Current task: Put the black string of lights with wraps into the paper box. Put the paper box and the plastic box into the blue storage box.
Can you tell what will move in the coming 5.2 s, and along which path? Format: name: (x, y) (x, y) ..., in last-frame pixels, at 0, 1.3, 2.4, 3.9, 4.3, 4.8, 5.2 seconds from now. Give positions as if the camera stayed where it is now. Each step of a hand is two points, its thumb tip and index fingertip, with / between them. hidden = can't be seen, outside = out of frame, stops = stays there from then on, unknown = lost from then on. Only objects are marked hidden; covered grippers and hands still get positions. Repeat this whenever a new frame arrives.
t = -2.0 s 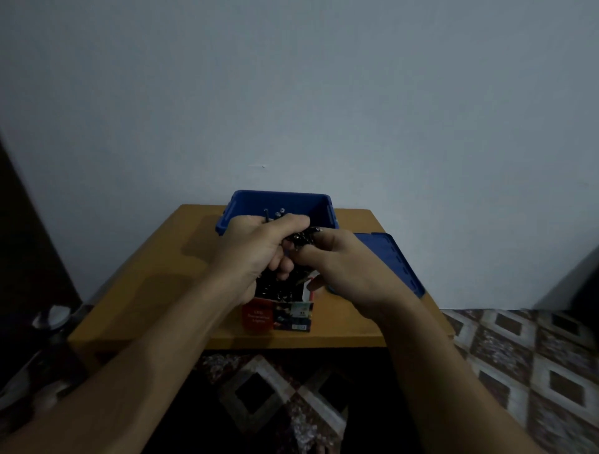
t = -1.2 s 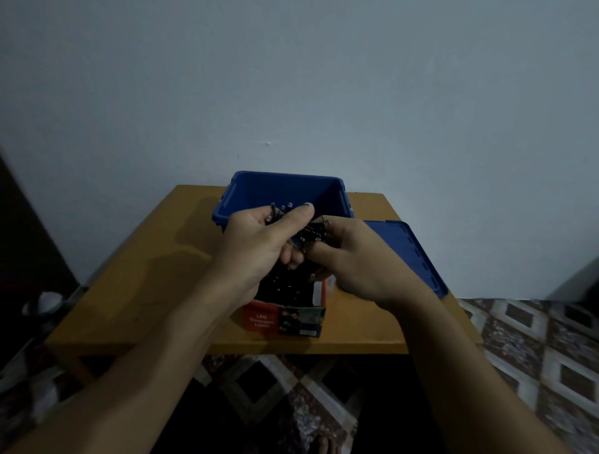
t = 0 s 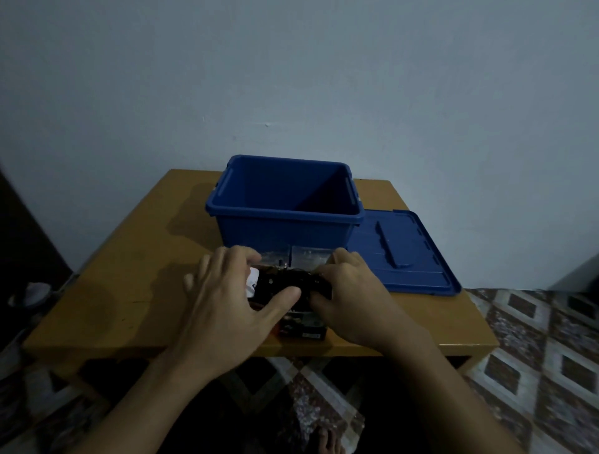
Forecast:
black string of lights: (288, 282) (283, 291) (286, 326) hidden hidden hidden hidden
red and black LED lights paper box: (295, 316) (281, 312) (286, 335) (288, 304) (289, 304) (290, 305) (287, 212)
left hand: (292, 290)/(264, 269) (260, 284)/(266, 277) (245, 293)/(251, 309) (254, 286)/(254, 264) (253, 286)/(253, 264) (246, 283)/(251, 288) (232, 182)/(238, 195)
right hand: (306, 288)/(310, 288) (310, 297)/(296, 286) (327, 290)/(326, 311) (328, 298)/(323, 294) (323, 296)/(324, 291) (330, 282)/(331, 287) (341, 198)/(340, 203)

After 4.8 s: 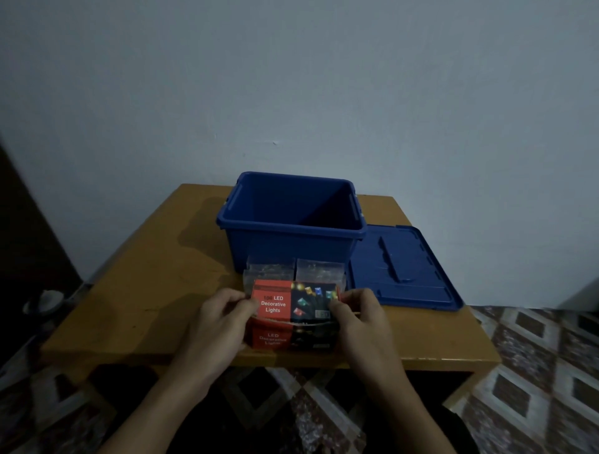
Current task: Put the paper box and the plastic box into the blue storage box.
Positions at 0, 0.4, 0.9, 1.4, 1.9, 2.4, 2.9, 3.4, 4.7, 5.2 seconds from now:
red and black LED lights paper box: (295, 315) (294, 226) (290, 202) (281, 209) stops
small clear plastic box: hidden (321, 290) (321, 290) (321, 290) (321, 290) (321, 290) (312, 311) (267, 303) (290, 330) (324, 320)
small clear plastic box: hidden (267, 277) (267, 277) (267, 277) (267, 277) (267, 277) (267, 277) (267, 277) (289, 301) (325, 292)
small clear plastic box: (271, 268) (271, 268) (271, 268) (271, 268) (271, 268) (271, 268) (271, 268) (271, 268) (292, 288) (325, 281)
left hand: (254, 293)/(258, 298) (244, 198)/(249, 211) (273, 183)/(266, 190) (277, 189)/(271, 193) (288, 221)/(293, 213) (308, 316)/(310, 295) (304, 314)/(306, 310) (255, 306)/(231, 270) (276, 326)/(280, 283) (313, 316)/(310, 272)
right hand: (334, 294)/(335, 300) (345, 215)/(344, 219) (315, 184)/(317, 187) (311, 199)/(308, 202) (360, 204)/(349, 198) (338, 298)/(336, 289) (334, 315)/(334, 316) (278, 306)/(291, 279) (298, 339)/(301, 292) (327, 328)/(332, 289)

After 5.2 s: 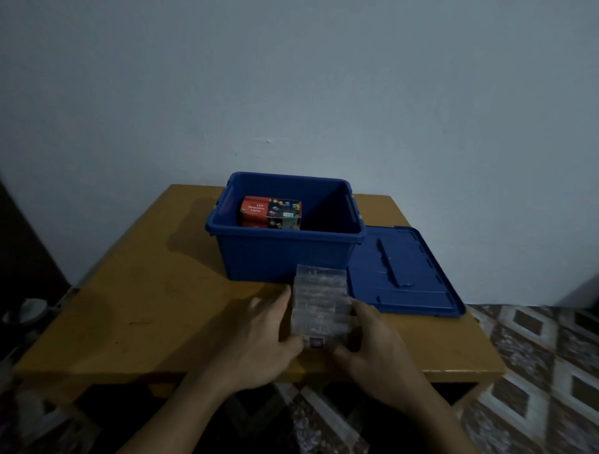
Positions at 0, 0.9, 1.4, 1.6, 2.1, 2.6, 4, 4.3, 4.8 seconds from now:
small clear plastic box: (321, 330) (321, 329) (321, 326) (321, 328) (301, 282) (296, 289) (288, 149) (276, 186) (263, 217)
small clear plastic box: (321, 308) (322, 305) (324, 307) (324, 311) (300, 308) (291, 314) (287, 172) (271, 201) hidden
small clear plastic box: (321, 291) (323, 291) (323, 292) (322, 296) (299, 320) (290, 324) (286, 190) (270, 214) hidden
small clear plastic box: (321, 276) (322, 276) (322, 277) (320, 281) (298, 330) (291, 331) (285, 205) (269, 225) hidden
left hand: (309, 328)/(305, 280) (312, 333)/(298, 275) (308, 325)/(301, 279) (308, 319)/(307, 287) (277, 280)/(273, 301) (282, 274)/(286, 294) (281, 144)/(287, 172) (258, 186)/(265, 211) (251, 208)/(243, 205)
right hand: (324, 341)/(329, 298) (334, 343)/(336, 283) (318, 335)/(331, 274) (317, 331)/(323, 285) (317, 262)/(311, 310) (310, 275)/(305, 308) (309, 144)/(295, 177) (291, 185)/(280, 206) (272, 213)/(282, 221)

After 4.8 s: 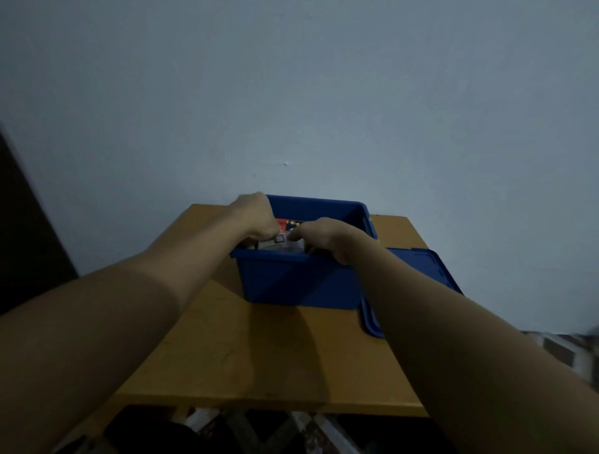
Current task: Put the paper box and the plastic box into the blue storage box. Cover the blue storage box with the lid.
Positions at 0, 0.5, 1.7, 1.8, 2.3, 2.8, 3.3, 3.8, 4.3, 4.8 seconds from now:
small clear plastic box: (283, 242) (276, 244) (269, 315) stops
blue storage box: (304, 255) (304, 255) (305, 273) (304, 280) (305, 312) (304, 330) (311, 352) stops
blue plastic lid: (418, 276) (418, 276) (418, 276) (418, 276) (418, 276) (418, 276) (418, 276) (464, 303) (491, 305) (590, 170)
left hand: (270, 231)/(263, 228) (269, 224)/(259, 231) (268, 238)/(253, 221) (265, 243)/(248, 224) (260, 265)/(245, 244) (258, 279)/(246, 258) (439, 228)/(433, 228) (465, 334)/(446, 313) (483, 329)/(453, 316) (479, 152)/(480, 175)
right hand: (291, 236)/(300, 244) (287, 233)/(302, 240) (360, 252)/(364, 229) (363, 258)/(366, 233) (373, 286)/(374, 253) (376, 298)/(374, 263) (477, 292)/(459, 283) (496, 326)/(505, 347) (507, 327)/(511, 339) (556, 197)/(536, 189)

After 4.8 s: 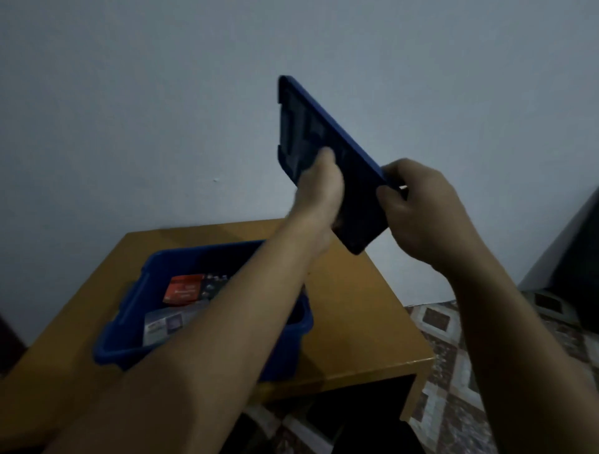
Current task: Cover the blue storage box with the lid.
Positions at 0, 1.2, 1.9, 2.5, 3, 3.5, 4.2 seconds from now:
blue plastic lid: (329, 161) (214, 290) (222, 287) stops
left hand: (328, 152)/(344, 169) (119, 309)/(137, 322) (211, 278)/(201, 249) (188, 268)/(194, 276) (143, 290)/(142, 301) (126, 278)/(124, 289) (151, 283)/(146, 297)
right hand: (385, 180)/(373, 176) (280, 333)/(253, 314) (225, 278)/(239, 249) (247, 264)/(253, 277) (275, 277)/(283, 285) (286, 259)/(296, 264) (287, 266)/(291, 285)

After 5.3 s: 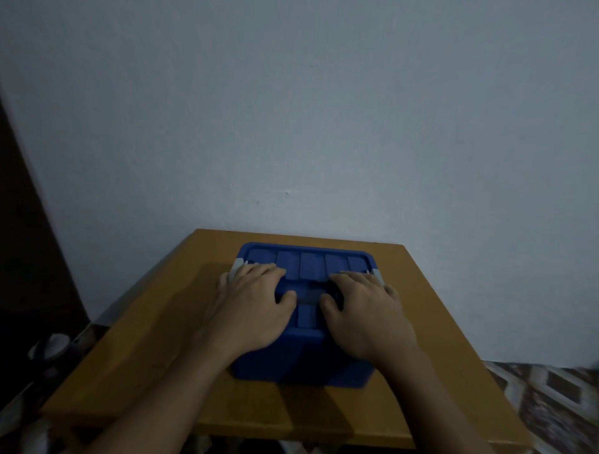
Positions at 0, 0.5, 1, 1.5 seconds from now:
blue storage box: (302, 351) (306, 291) (305, 275) (305, 277)
blue plastic lid: (305, 287) (309, 247) (308, 235) (308, 237)
left hand: (295, 284)/(287, 263) (295, 244)/(290, 232) (293, 230)/(289, 221) (293, 232)/(290, 222)
right hand: (324, 291)/(327, 281) (329, 250)/(334, 265) (328, 235)/(332, 250) (327, 236)/(330, 243)

